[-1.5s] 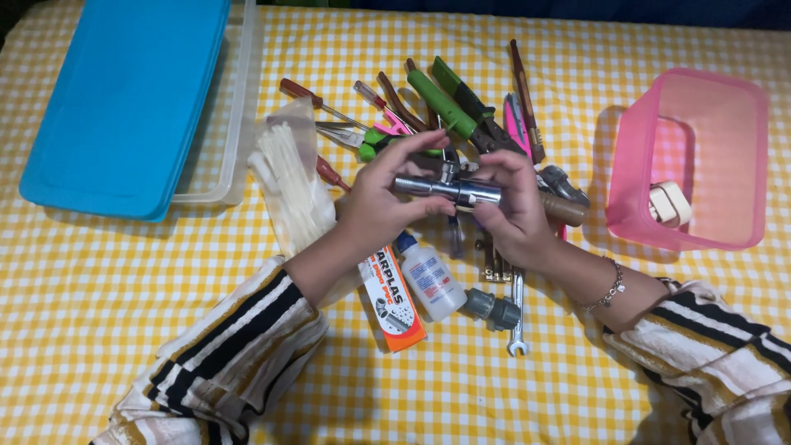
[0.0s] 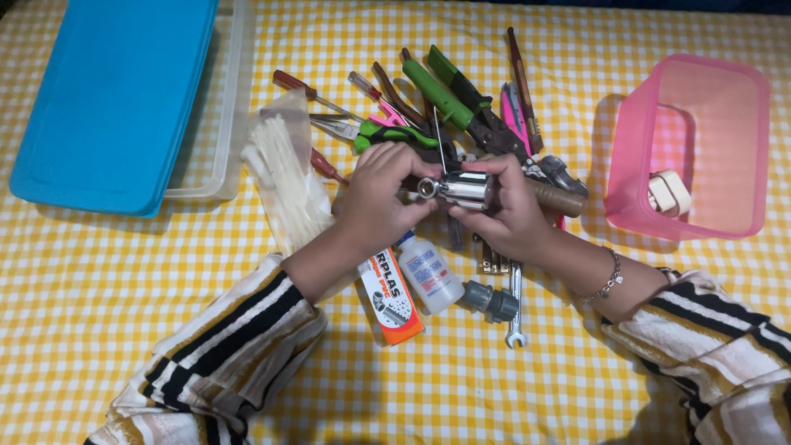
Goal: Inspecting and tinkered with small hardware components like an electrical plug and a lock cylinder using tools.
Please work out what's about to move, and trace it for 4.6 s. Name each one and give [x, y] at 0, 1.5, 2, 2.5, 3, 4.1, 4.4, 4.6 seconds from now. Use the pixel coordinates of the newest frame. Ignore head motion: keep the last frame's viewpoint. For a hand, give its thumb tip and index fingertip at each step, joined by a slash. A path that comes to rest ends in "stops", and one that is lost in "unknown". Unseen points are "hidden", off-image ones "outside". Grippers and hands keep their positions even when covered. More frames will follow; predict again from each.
chrome angle valve: [452, 189] [447, 179] [481, 227] [461, 204] [467, 221] [453, 200] [453, 205] [450, 209]
left hand: [436, 200]/[425, 177] [433, 180]/[443, 150] [460, 243]/[478, 208] [447, 199]/[462, 182] [454, 229]/[483, 206] [463, 225]/[445, 185] [453, 226]/[458, 190] [448, 228]/[461, 195]
right hand: [455, 212]/[470, 169] [445, 227]/[451, 183] [443, 239]/[453, 183] [452, 219]/[447, 182] [445, 246]/[437, 200] [444, 233]/[452, 190] [442, 234]/[443, 194] [443, 241]/[438, 209]

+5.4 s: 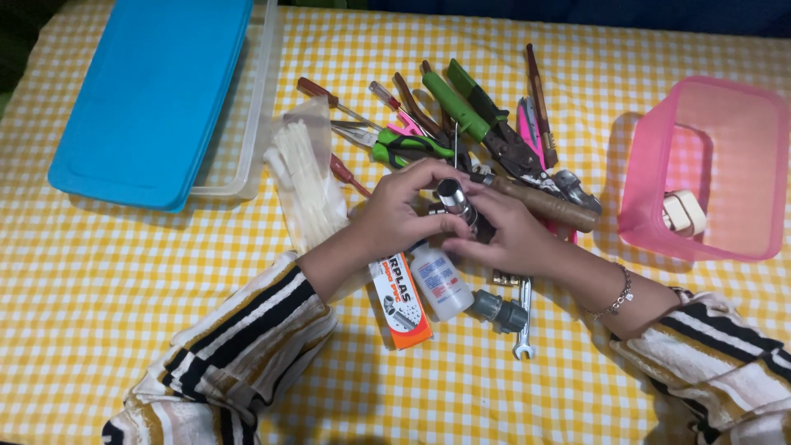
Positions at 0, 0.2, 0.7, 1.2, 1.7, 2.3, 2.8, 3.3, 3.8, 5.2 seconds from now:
chrome angle valve: [457, 205] [452, 200] [454, 198] [458, 207] [452, 200] [457, 218] [471, 239] [473, 230] [458, 204] [460, 203]
left hand: [463, 225]/[461, 184] [458, 217]/[460, 184] [461, 218]/[469, 177] [463, 231]/[468, 185] [460, 220]/[464, 179] [446, 233]/[480, 209] [466, 249]/[489, 224] [473, 249]/[487, 212] [462, 226]/[470, 188] [467, 227]/[473, 190]
right hand: [449, 254]/[451, 210] [456, 244]/[454, 194] [452, 237]/[454, 202] [446, 261]/[457, 221] [447, 246]/[467, 199] [459, 233]/[446, 204] [458, 242]/[455, 207] [458, 241]/[465, 199] [454, 226]/[454, 193] [451, 237]/[467, 198]

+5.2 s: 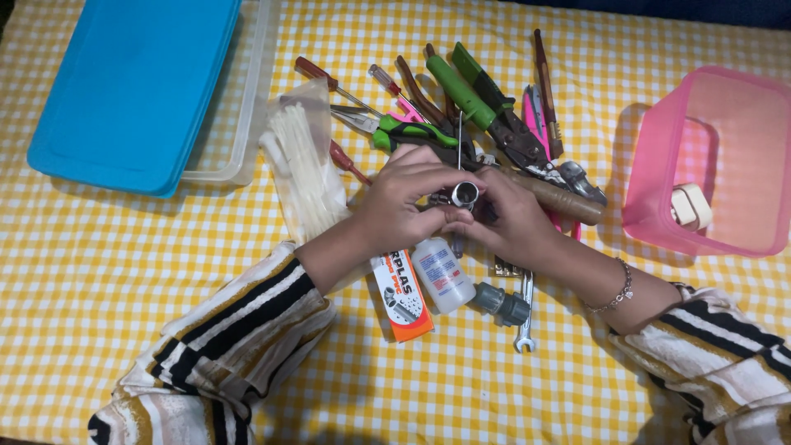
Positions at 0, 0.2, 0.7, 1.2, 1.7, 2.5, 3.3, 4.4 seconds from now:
chrome angle valve: [461, 197] [459, 191] [457, 192] [459, 190] [460, 190] [475, 182] [459, 173] [454, 186]
left hand: [468, 220]/[474, 182] [461, 210]/[471, 176] [459, 198]/[474, 167] [466, 204]/[474, 165] [467, 211]/[461, 170] [464, 190]/[474, 131] [443, 154]/[449, 137] [446, 159]/[462, 134]
right hand: [451, 230]/[468, 191] [454, 223]/[456, 185] [456, 227]/[451, 204] [452, 227]/[463, 210] [449, 234]/[474, 202] [487, 218]/[489, 150] [459, 223]/[473, 175] [452, 243]/[470, 191]

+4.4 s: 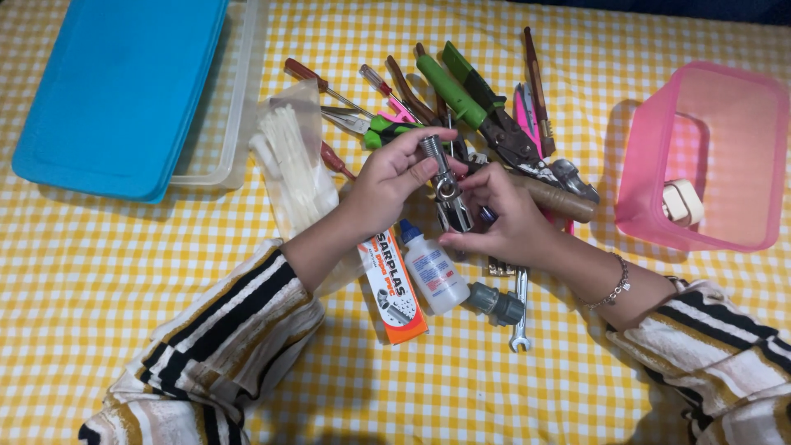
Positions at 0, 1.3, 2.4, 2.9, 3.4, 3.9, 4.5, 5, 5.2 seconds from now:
chrome angle valve: [446, 187] [438, 176] [452, 169] [449, 154] [453, 164] [452, 170] [446, 158] [470, 207] [473, 212]
left hand: [437, 159]/[453, 135] [418, 139]/[416, 152] [427, 159]/[419, 151] [427, 143]/[419, 115] [452, 183]/[433, 147] [454, 195]/[453, 138] [443, 167]/[444, 127] [457, 212]/[484, 192] [451, 213]/[482, 198]
right hand: [446, 244]/[462, 191] [461, 209]/[454, 173] [520, 184]/[462, 197] [475, 185]/[475, 158] [511, 180]/[473, 170] [513, 183]/[466, 159] [474, 195]/[455, 183] [461, 209]/[459, 173] [460, 214]/[457, 179]

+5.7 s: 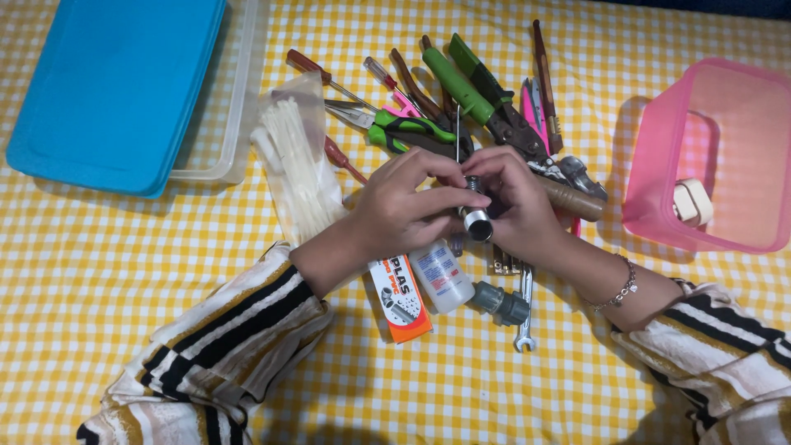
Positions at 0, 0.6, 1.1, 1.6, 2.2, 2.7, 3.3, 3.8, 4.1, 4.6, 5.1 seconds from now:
chrome angle valve: [475, 213] [473, 209] [471, 205] [470, 219] [465, 226] [467, 206] [451, 194] [448, 207] [447, 201] [450, 194] [447, 187]
left hand: [459, 215]/[480, 201] [466, 223]/[464, 194] [453, 216]/[476, 188] [457, 229]/[475, 204] [454, 228]/[456, 208] [448, 214]/[466, 184] [455, 211]/[462, 177] [447, 226]/[467, 200] [451, 220]/[459, 189] [451, 230]/[437, 190] [454, 214]/[442, 173]
right hand: [456, 224]/[470, 172] [454, 221]/[461, 180] [461, 218]/[451, 186] [445, 232]/[447, 194] [444, 241]/[457, 197] [447, 227]/[449, 186] [460, 220]/[458, 177] [449, 237]/[446, 202] [449, 232]/[468, 197] [450, 241]/[463, 185] [443, 235]/[445, 189]

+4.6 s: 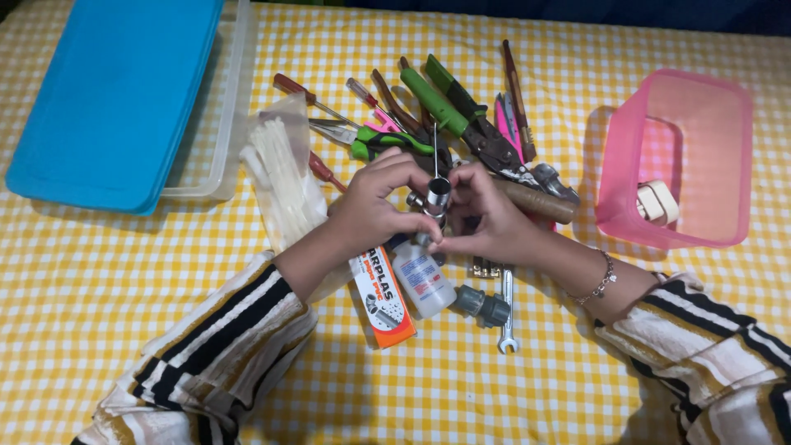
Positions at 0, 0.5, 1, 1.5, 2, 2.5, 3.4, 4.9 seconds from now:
chrome angle valve: [436, 200] [433, 194] [439, 213] [440, 222] [443, 205] [440, 197] [452, 206] [436, 194]
left hand: [439, 235]/[423, 196] [441, 220]/[427, 179] [442, 233]/[459, 209] [427, 231]/[459, 213] [444, 230]/[455, 192] [443, 220]/[444, 180] [455, 230]/[452, 145] [428, 184]/[431, 146]
right hand: [439, 246]/[450, 192] [432, 241]/[432, 196] [444, 228]/[438, 194] [454, 226]/[434, 179] [436, 242]/[441, 173] [437, 241]/[443, 177] [454, 212]/[453, 153] [440, 241]/[452, 166]

